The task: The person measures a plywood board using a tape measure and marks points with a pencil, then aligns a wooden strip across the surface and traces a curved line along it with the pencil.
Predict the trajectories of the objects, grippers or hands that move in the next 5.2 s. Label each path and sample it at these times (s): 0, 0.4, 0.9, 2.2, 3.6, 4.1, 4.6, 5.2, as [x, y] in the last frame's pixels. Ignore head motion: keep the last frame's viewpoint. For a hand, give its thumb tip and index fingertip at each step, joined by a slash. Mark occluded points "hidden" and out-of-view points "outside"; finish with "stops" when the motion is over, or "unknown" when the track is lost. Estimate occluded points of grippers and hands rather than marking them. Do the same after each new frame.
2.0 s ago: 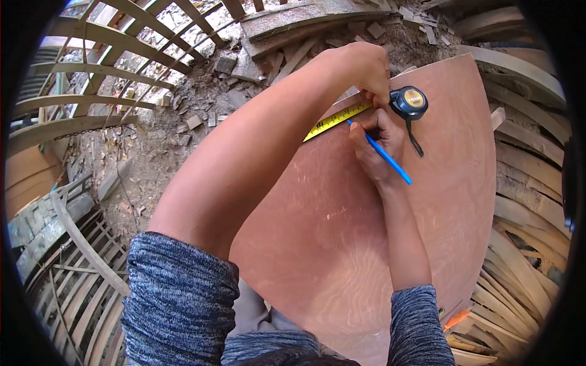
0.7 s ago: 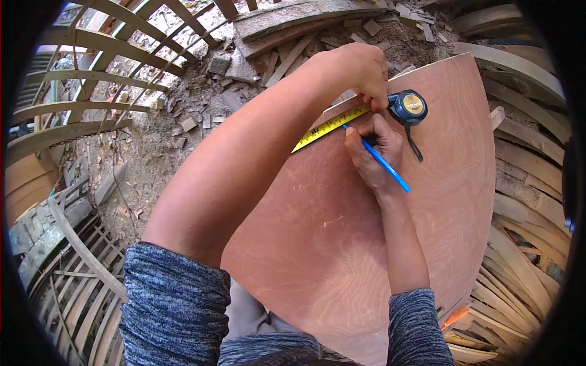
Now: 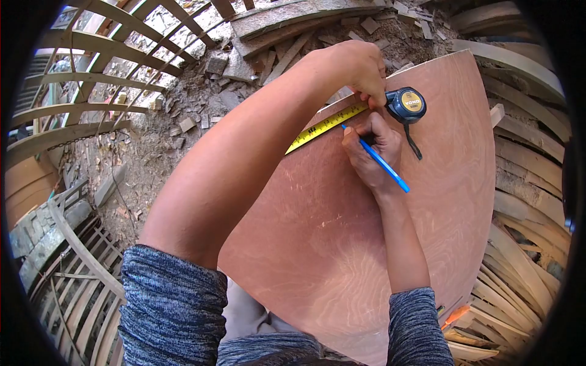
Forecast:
black tape measure with yellow blade: [407, 104] [406, 105] [406, 105] [406, 105] [406, 105] [367, 304] outside outside
blue pencil: [376, 158] [375, 158] [375, 159] [376, 160] [426, 131] [380, 321] outside outside
left hand: [375, 106]/[373, 95] [374, 104]/[372, 94] [375, 106]/[373, 95] [376, 106]/[373, 95] [377, 105]/[376, 92] [287, 293]/[285, 288] outside outside
right hand: [347, 126]/[363, 141] [345, 125]/[364, 140] [347, 126]/[365, 141] [346, 128]/[365, 143] [394, 111]/[415, 97] [346, 305]/[381, 311] outside outside

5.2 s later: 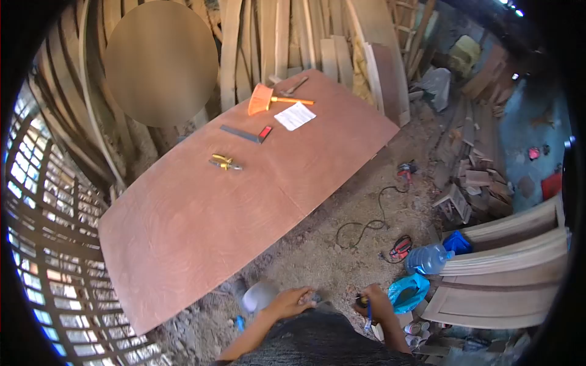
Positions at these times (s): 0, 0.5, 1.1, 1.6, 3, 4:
black tape measure with yellow blade: [363, 301] [396, 222] [381, 107] hidden hidden hidden
blue pencil: [369, 312] [404, 225] [389, 102] [340, 86] [434, 195] hidden
long dark wooden strip: hidden hidden hidden hidden [538, 249] [527, 277]
left hand: [314, 304]/[314, 289] [351, 217]/[345, 208] [352, 152]/[343, 149] [408, 158]/[401, 167] [480, 205]/[474, 207] [522, 287]/[522, 284]
right hand: [354, 308]/[364, 296] [390, 222]/[398, 213] [381, 103]/[383, 99] [337, 86]/[336, 81] [439, 207]/[440, 211] [404, 244]/[399, 247]

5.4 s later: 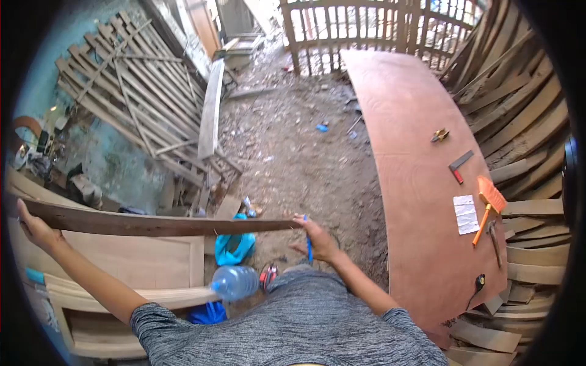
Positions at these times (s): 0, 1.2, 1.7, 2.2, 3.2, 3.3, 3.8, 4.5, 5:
blue pencil: [309, 241] [338, 300] [382, 359] [420, 344] [475, 213] [475, 222] [434, 325] hidden hidden
long dark wooden strip: [174, 225] [313, 214] [400, 251] [436, 234] [420, 189] [422, 189] [438, 212] [433, 220] [433, 220]
left hand: [22, 201]/[25, 199] [266, 79]/[264, 88] [385, 163]/[378, 161] [425, 183]/[413, 177] [418, 167]/[411, 160] [419, 166]/[412, 159] [421, 168]/[417, 168] [392, 182]/[383, 183] [373, 213]/[364, 215]
right hand: [292, 246]/[296, 220] [328, 295]/[348, 288] [376, 355]/[396, 353] [414, 344]/[430, 338] [473, 208]/[480, 206] [473, 217]/[480, 214] [441, 323]/[438, 332] [309, 325]/[306, 328] [329, 330]/[328, 334]

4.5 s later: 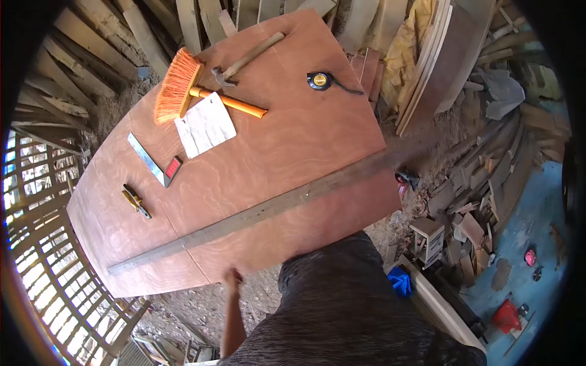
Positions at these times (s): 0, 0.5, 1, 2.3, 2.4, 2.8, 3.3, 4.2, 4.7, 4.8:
blue pencil: hidden hidden hidden [423, 249] [412, 239] [420, 250] [421, 213] [417, 159] [400, 145] [402, 141]
long dark wooden strip: [252, 216] [252, 216] [252, 216] [252, 216] [252, 216] [252, 216] [252, 216] [270, 207] [260, 187] [260, 184]
left hand: [230, 265]/[238, 273] [281, 288]/[285, 290] [301, 295]/[303, 294] [311, 287]/[308, 288] [313, 274]/[310, 276] [315, 288]/[316, 293] [307, 299]/[310, 307] [200, 223]/[206, 220] [172, 219]/[175, 218] [175, 215]/[180, 217]
right hand: [396, 278]/[398, 278] [399, 266]/[403, 265] [405, 257]/[408, 255] [402, 250]/[412, 241] [391, 245]/[401, 235] [401, 250]/[412, 246] [419, 257]/[420, 259] [406, 149]/[414, 154] [386, 130]/[396, 138] [387, 124]/[397, 132]

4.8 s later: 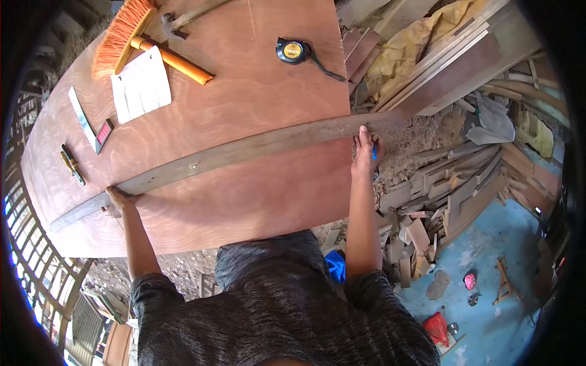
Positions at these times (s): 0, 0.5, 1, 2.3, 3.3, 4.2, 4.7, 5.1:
blue pencil: [375, 152] [368, 151] [370, 152] [377, 152] [385, 143] [382, 146] stops
long dark wooden strip: [192, 165] [190, 162] [192, 163] [183, 166] [121, 190] [117, 186] stops
left hand: [107, 184]/[114, 183] [103, 186]/[111, 184] [104, 185]/[106, 193] [116, 182]/[107, 203] [99, 190]/[92, 215] [94, 184]/[89, 208] [96, 182]/[87, 203] [96, 182]/[87, 203]
right hand: [362, 127]/[371, 139] [357, 124]/[368, 139] [357, 123]/[369, 139] [359, 125]/[359, 128] [368, 117]/[368, 121] [366, 119]/[367, 129] stops

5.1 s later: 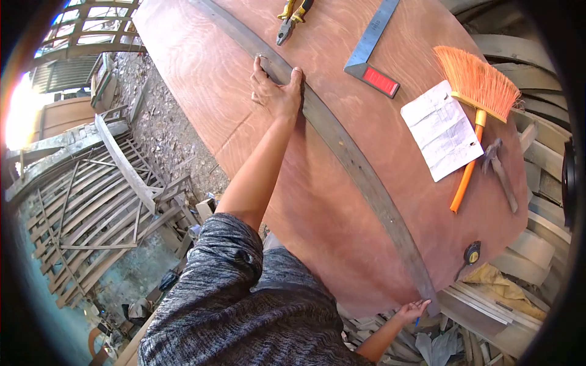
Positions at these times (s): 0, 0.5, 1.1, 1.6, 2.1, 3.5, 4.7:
long dark wooden strip: [339, 142] [362, 177] [377, 200] [373, 191] [350, 157] [335, 135] [337, 137]

